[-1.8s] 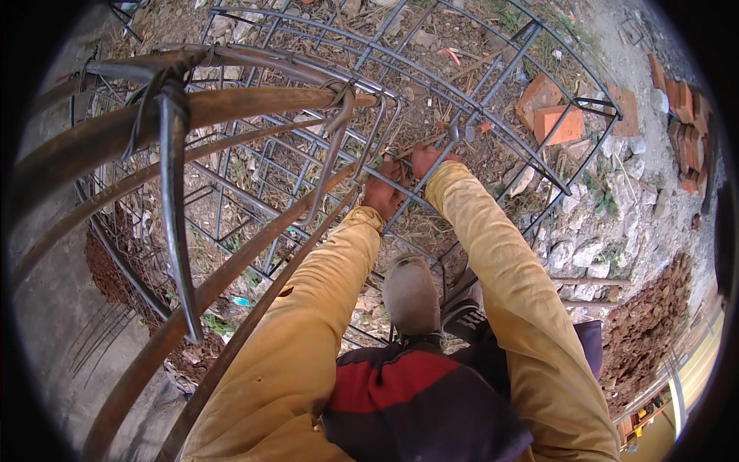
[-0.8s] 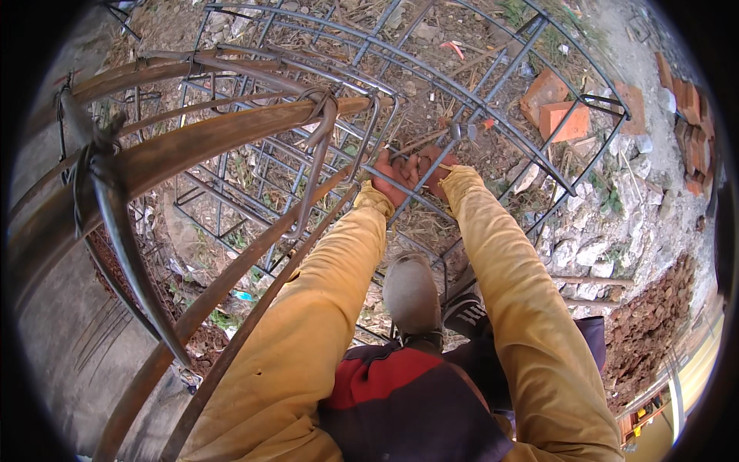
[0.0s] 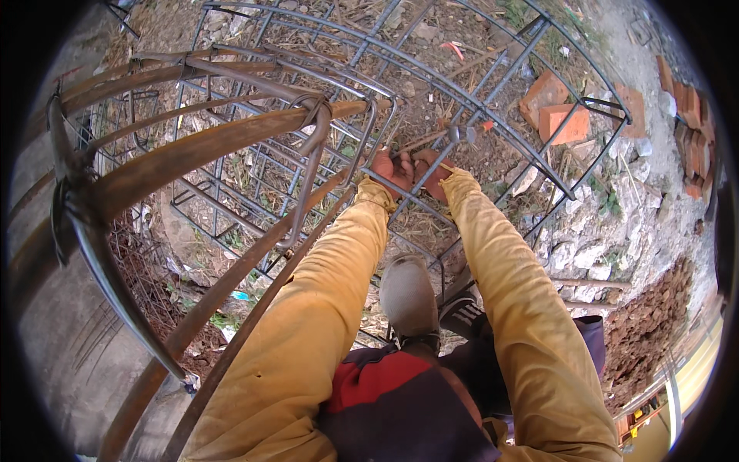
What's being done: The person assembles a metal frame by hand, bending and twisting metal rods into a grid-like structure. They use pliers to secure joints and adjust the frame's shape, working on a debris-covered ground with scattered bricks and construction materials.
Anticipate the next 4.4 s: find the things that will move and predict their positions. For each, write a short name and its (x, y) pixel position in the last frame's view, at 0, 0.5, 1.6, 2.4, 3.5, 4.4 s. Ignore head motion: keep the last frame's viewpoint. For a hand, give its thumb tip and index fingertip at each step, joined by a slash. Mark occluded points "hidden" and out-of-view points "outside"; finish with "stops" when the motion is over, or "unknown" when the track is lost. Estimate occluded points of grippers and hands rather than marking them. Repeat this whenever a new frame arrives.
left hand: (386, 144)/(404, 148) (396, 154)/(405, 159) (406, 155)/(405, 163) (410, 172)/(412, 174) (412, 186)/(421, 180) (404, 149)/(410, 157)
right hand: (418, 161)/(412, 163) (419, 163)/(417, 167) (421, 187)/(418, 183) (409, 161)/(415, 160) (400, 154)/(397, 161) (428, 191)/(434, 194)

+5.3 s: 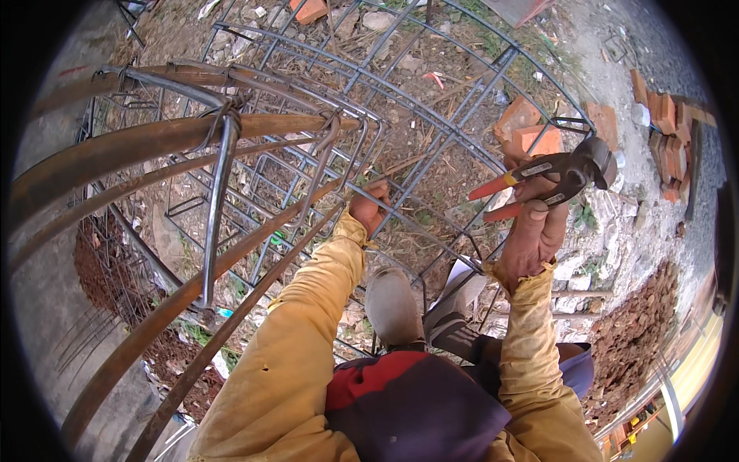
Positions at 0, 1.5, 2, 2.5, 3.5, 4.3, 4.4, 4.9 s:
red-handled pliers: (540, 181) (437, 181) (428, 178) (418, 191) (418, 195) (414, 203) (416, 200) (415, 197)
left hand: (383, 183)/(382, 188) (405, 201)/(402, 202) (398, 214)/(402, 201) (402, 203)/(403, 201) (391, 210)/(394, 208) (414, 210)/(421, 212) (417, 209)/(424, 212) (421, 234)/(425, 235)
right hand: (525, 200)/(523, 175) (430, 213)/(426, 193) (398, 209)/(413, 176) (423, 204)/(431, 187) (423, 199)/(433, 189) (417, 189)/(423, 214) (412, 195)/(420, 215) (420, 212)/(435, 195)

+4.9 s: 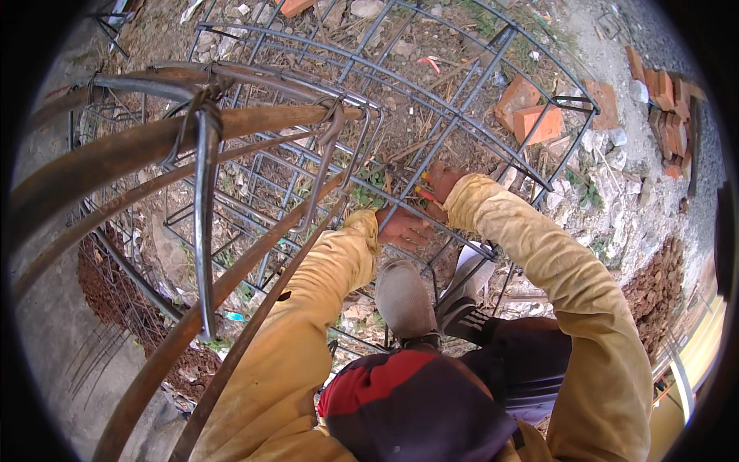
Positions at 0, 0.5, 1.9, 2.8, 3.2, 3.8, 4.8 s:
left hand: (428, 223)/(432, 223) (403, 234)/(402, 234) (398, 228)/(404, 234) (402, 216)/(405, 227) (409, 218)/(402, 229) (394, 198)/(399, 214) (405, 193)/(408, 207)
right hand: (426, 200)/(440, 181) (425, 203)/(438, 209) (416, 202)/(436, 209) (411, 201)/(417, 210) (416, 203)/(428, 189) (417, 170)/(432, 197) (438, 191)/(435, 203)

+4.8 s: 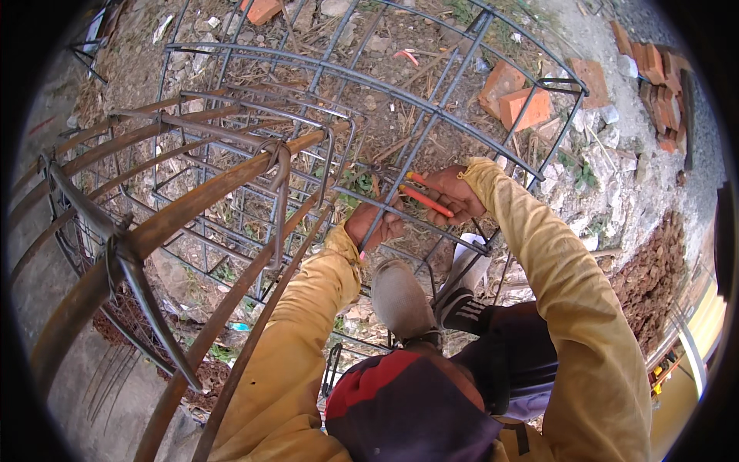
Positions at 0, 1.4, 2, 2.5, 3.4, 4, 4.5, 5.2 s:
red-handled pliers: (405, 182) (405, 177) (397, 189) (408, 179) (409, 183) (407, 184) (408, 189) (469, 208)
left hand: (389, 195)/(394, 208) (356, 210)/(360, 220) (353, 206)/(363, 223) (353, 206)/(356, 221) (356, 205)/(361, 220) (359, 206)/(364, 221) (375, 189)/(380, 195) (373, 170)/(373, 175)
right hand: (422, 189)/(421, 202) (421, 193)/(426, 182) (409, 191)/(415, 202) (438, 194)/(433, 170) (434, 197)/(433, 184) (431, 205)/(427, 186) (438, 211)/(439, 203) (492, 245)/(494, 255)

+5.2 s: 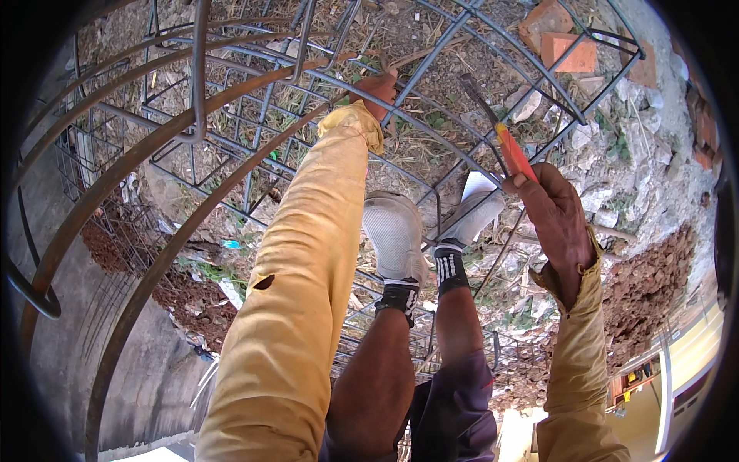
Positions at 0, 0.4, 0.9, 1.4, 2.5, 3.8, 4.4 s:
red-handled pliers: (501, 131) (519, 178) (518, 244) (484, 331) (460, 419) (520, 303) (594, 312)
left hand: (393, 79)/(391, 86) (399, 82)/(381, 82) (369, 141)/(361, 135) (489, 289)/(498, 277) (476, 407)/(496, 371) (442, 292)/(427, 310) (412, 258)/(397, 281)
right hand: (522, 180)/(521, 194) (540, 237)/(531, 240) (520, 312)/(519, 300) (506, 376)/(497, 348) (460, 382)/(445, 377) (531, 322)/(527, 299) (573, 334)/(601, 305)

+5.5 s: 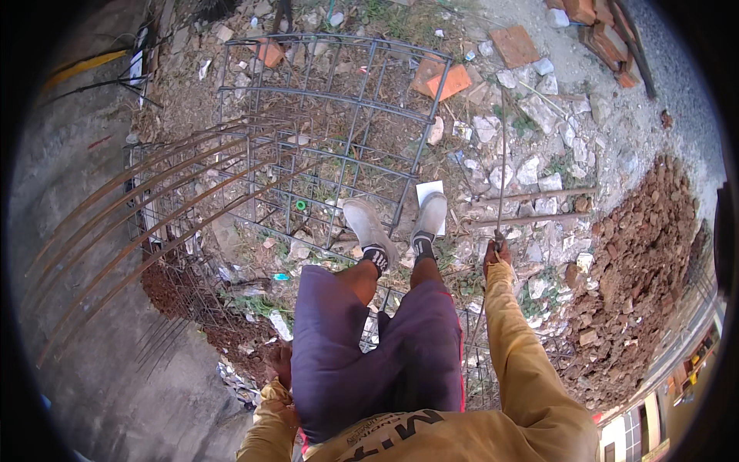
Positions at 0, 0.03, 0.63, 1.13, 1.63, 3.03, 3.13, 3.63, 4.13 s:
red-handled pliers: (499, 245) (507, 246) (558, 282) (520, 319) (453, 312) (345, 313) (357, 314) (329, 279) (322, 225)
long thin loose rebar rod: (499, 225) (509, 225) (546, 250) (478, 288) (403, 279) (335, 288) (345, 292) (312, 275) (319, 241)
left hand: (285, 344)/(288, 358) (285, 346)/(288, 360) (309, 366)/(317, 364) (308, 364)/(308, 360) (297, 342)/(298, 344) (196, 287)/(199, 290) (195, 285)/(198, 290) (200, 284)/(204, 287) (202, 235)/(203, 240)
right hand: (489, 239)/(494, 232) (499, 243)/(505, 235) (550, 281)/(546, 273) (510, 322)/(508, 309) (444, 317)/(446, 303) (338, 310)/(342, 303) (349, 310)/(354, 302) (315, 253)/(324, 251) (308, 206)/(314, 203)

